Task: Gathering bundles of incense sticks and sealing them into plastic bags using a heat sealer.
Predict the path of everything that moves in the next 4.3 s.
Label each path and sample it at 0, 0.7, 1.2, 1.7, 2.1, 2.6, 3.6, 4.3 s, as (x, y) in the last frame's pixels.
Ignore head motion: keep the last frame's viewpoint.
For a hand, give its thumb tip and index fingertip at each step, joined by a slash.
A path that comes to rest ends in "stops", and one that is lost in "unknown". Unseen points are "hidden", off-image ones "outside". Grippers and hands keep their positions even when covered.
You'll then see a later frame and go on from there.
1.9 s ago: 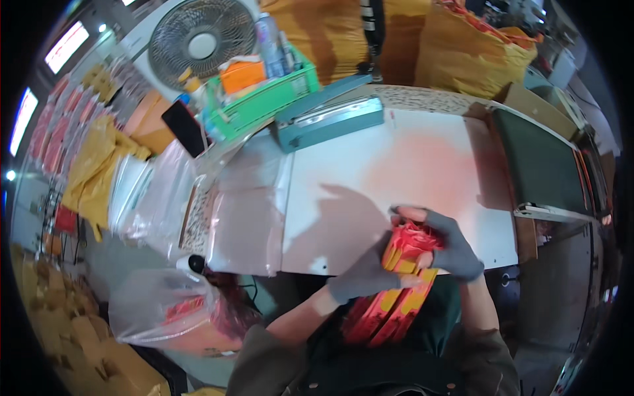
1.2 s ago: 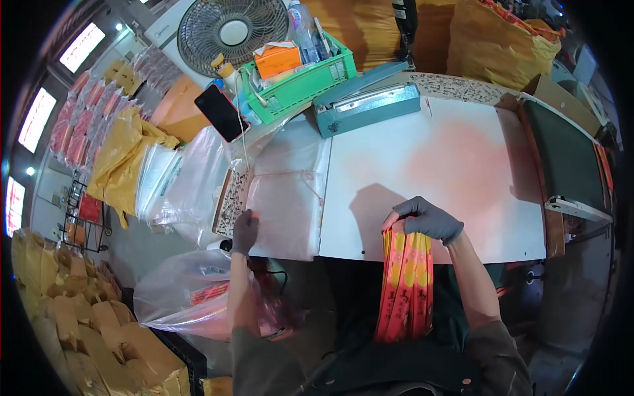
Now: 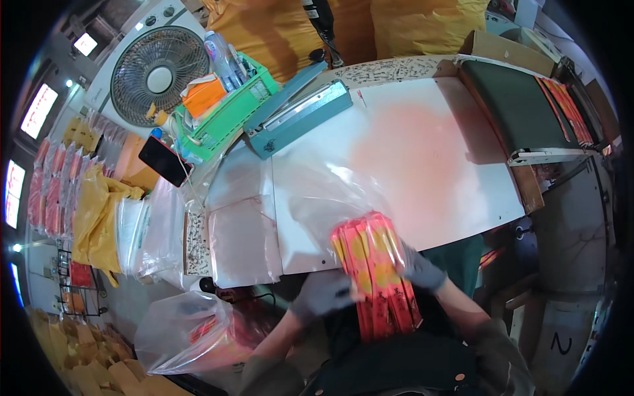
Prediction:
bundle of red incense packets: (378, 277) (359, 175) (328, 170) (334, 152) (324, 141) (336, 174) stops
clear plastic bag: (342, 211) (373, 186) (296, 142) (329, 144) (321, 137) (334, 170) stops
teal heat sealer: (299, 116) (299, 116) (299, 116) (284, 112) (288, 118) (295, 112) (302, 115) (308, 107)
left hand: (358, 297)/(349, 290) (267, 148)/(240, 141) (326, 179)/(322, 155) (315, 137)/(314, 132) (298, 152)/(289, 145) (265, 209)/(257, 189) (271, 158)/(254, 139) (282, 152)/(264, 129)
right hand: (387, 272)/(379, 230) (463, 124)/(474, 110) (329, 147)/(333, 126) (293, 62)/(303, 36) (311, 75)/(321, 72) (331, 106)/(342, 80) (437, 178)/(433, 177) (429, 172)/(427, 170)

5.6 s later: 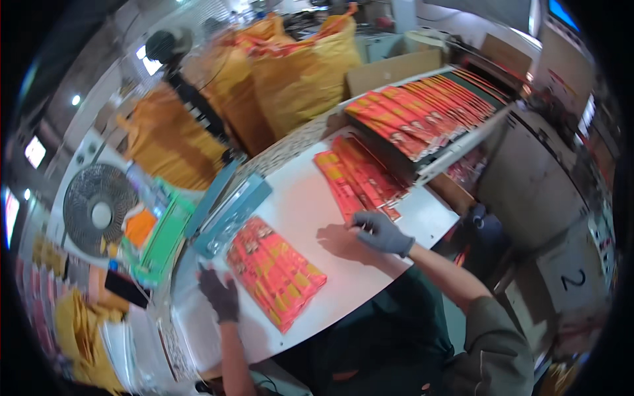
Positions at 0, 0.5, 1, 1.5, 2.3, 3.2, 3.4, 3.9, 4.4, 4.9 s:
bundle of red incense packets: (406, 124) (401, 134) (378, 149) (346, 185) (330, 281) (322, 338) (318, 340) (314, 346) (321, 347) (318, 341)
clear plastic bag: hidden hidden hidden hidden hidden (191, 331) (191, 331) (197, 327) (189, 334) (217, 336)
left hand: (232, 279)/(216, 265) (310, 257)/(298, 252) (324, 199)/(314, 187) (319, 199)/(296, 189) (352, 320)/(333, 297) (328, 311)/(331, 288) (289, 323)/(284, 305) (188, 342)/(189, 343) (223, 335)/(221, 337) (214, 310)/(203, 308)
right hand: (354, 227)/(355, 225) (440, 97)/(453, 90) (418, 113)/(428, 114) (350, 162)/(364, 151) (357, 325)/(352, 271) (313, 306)/(299, 299) (297, 304)/(291, 305) (288, 309)/(280, 309) (287, 311)/(270, 302) (292, 307)/(279, 301)

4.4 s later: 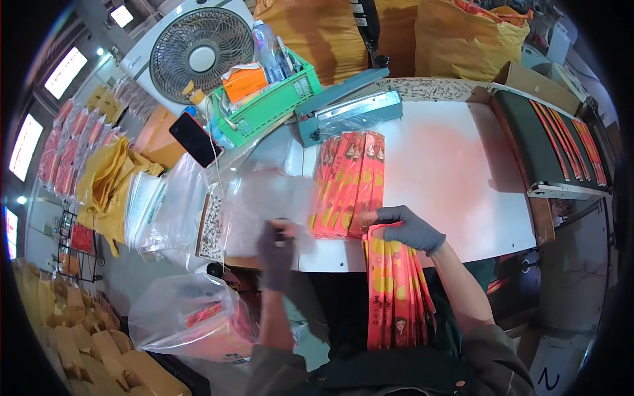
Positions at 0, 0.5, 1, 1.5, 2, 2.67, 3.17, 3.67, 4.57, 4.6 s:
bundle of red incense packets: (398, 287) (401, 281) (399, 277) (395, 279) (403, 282) (394, 292) (411, 292) (418, 290) (455, 172) (454, 174)
clear plastic bag: (269, 210) (273, 227) (280, 217) (265, 210) (270, 217) (294, 219) (342, 238) (387, 232) (494, 173) (493, 177)
left hand: (290, 228)/(287, 230) (280, 199)/(268, 193) (268, 168)/(259, 155) (295, 254)/(284, 251) (264, 235)/(261, 233) (347, 237)/(348, 232) (381, 228)/(381, 229) (415, 268)/(412, 264) (388, 100)/(375, 112) (401, 122)/(381, 127)
right hand: (376, 235)/(361, 218) (383, 233)/(371, 221) (386, 231)/(377, 223) (380, 230)/(370, 224) (389, 228)/(380, 224) (372, 236)/(363, 229) (400, 235)/(393, 226) (414, 225)/(406, 202) (519, 190)/(525, 181) (520, 185)/(529, 177)

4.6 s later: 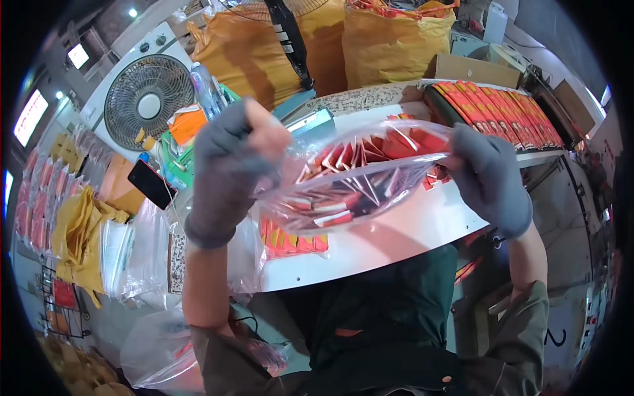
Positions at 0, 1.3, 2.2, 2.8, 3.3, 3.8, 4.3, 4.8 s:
teal heat sealer: (302, 117) (269, 136) (281, 136) stops
bundle of red incense packets: (352, 176) (309, 179) (318, 221) (299, 288) (107, 295) (191, 363) hidden hidden
clear plastic bag: (355, 173) (308, 175) (317, 212) (292, 280) (102, 290) (190, 361) hidden hidden
large clear sack of incense packs: (168, 351) (168, 351) (168, 351) (168, 351) (203, 360) (179, 362) (182, 332) hidden
left hand: (288, 145)/(273, 153) (288, 154)/(296, 149) (290, 187)/(287, 187) (242, 276)/(245, 271) (147, 372)/(139, 365) (142, 390)/(132, 378) outside/(215, 391) (352, 162)/(362, 145)
right hand: (435, 168)/(443, 158) (300, 101)/(305, 96) (323, 197)/(332, 177) (318, 258)/(302, 258) (109, 294)/(106, 279) (191, 367)/(184, 360) (300, 134)/(301, 125) (446, 93)/(443, 85)

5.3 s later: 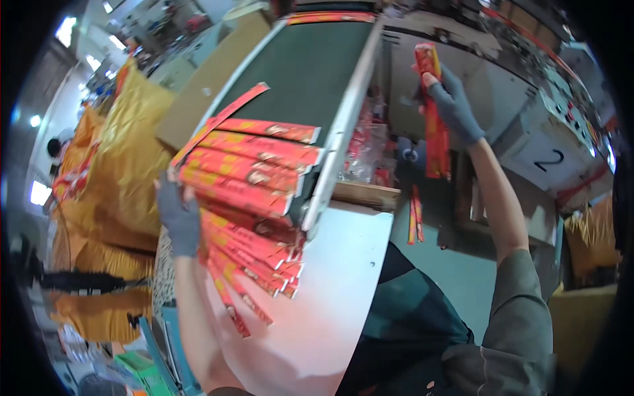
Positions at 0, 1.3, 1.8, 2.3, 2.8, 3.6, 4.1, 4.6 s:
bundle of red incense packets: (248, 213) (250, 247) (250, 247) (250, 247) (250, 247) (245, 263) (343, 370) outside
few red incense packets: hidden hidden hidden (369, 137) (427, 151) (226, 224) hidden hidden
left hand: (185, 190)/(168, 172) (249, 300)/(232, 288) (253, 294)/(238, 285) (260, 290)/(243, 281) (264, 288)/(239, 278) (222, 279)/(204, 271) (357, 386)/(344, 373) outside
right hand: (422, 76)/(412, 65) (350, 120)/(349, 113) (337, 163)/(338, 158) (373, 144)/(369, 137) (480, 200)/(468, 203) (226, 254)/(232, 202) (363, 391)/(334, 346) outside/(195, 353)

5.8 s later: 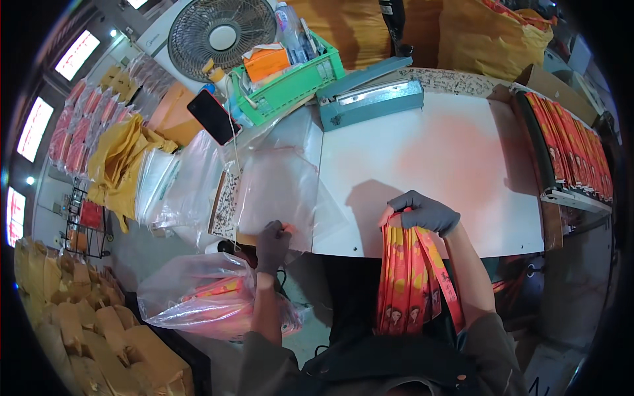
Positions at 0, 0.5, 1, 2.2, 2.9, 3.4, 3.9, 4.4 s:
teal heat sealer: (369, 99) (369, 99) (369, 99) (369, 99) (369, 99) (369, 99) (369, 99) (356, 89)
bundle of red incense packets: (408, 272) (411, 274) (414, 278) (400, 268) (473, 196) (476, 190) (411, 184) (386, 147)
clear plastic bag: (282, 201) (283, 192) (318, 207) (394, 228) (457, 183) (465, 181) (403, 163) (379, 147)
left hand: (291, 230)/(288, 229) (292, 202)/(295, 204) (329, 204)/(330, 202) (374, 286)/(369, 282) (386, 103)/(387, 104) (410, 171)/(401, 140) (395, 194)/(391, 169) (359, 117)/(366, 118)
right hand: (392, 225)/(381, 226) (393, 225)/(380, 219) (403, 226)/(395, 221) (421, 295)/(424, 262) (515, 178)/(529, 170) (505, 172)/(523, 153) (394, 107)/(402, 98) (377, 54)/(384, 49)

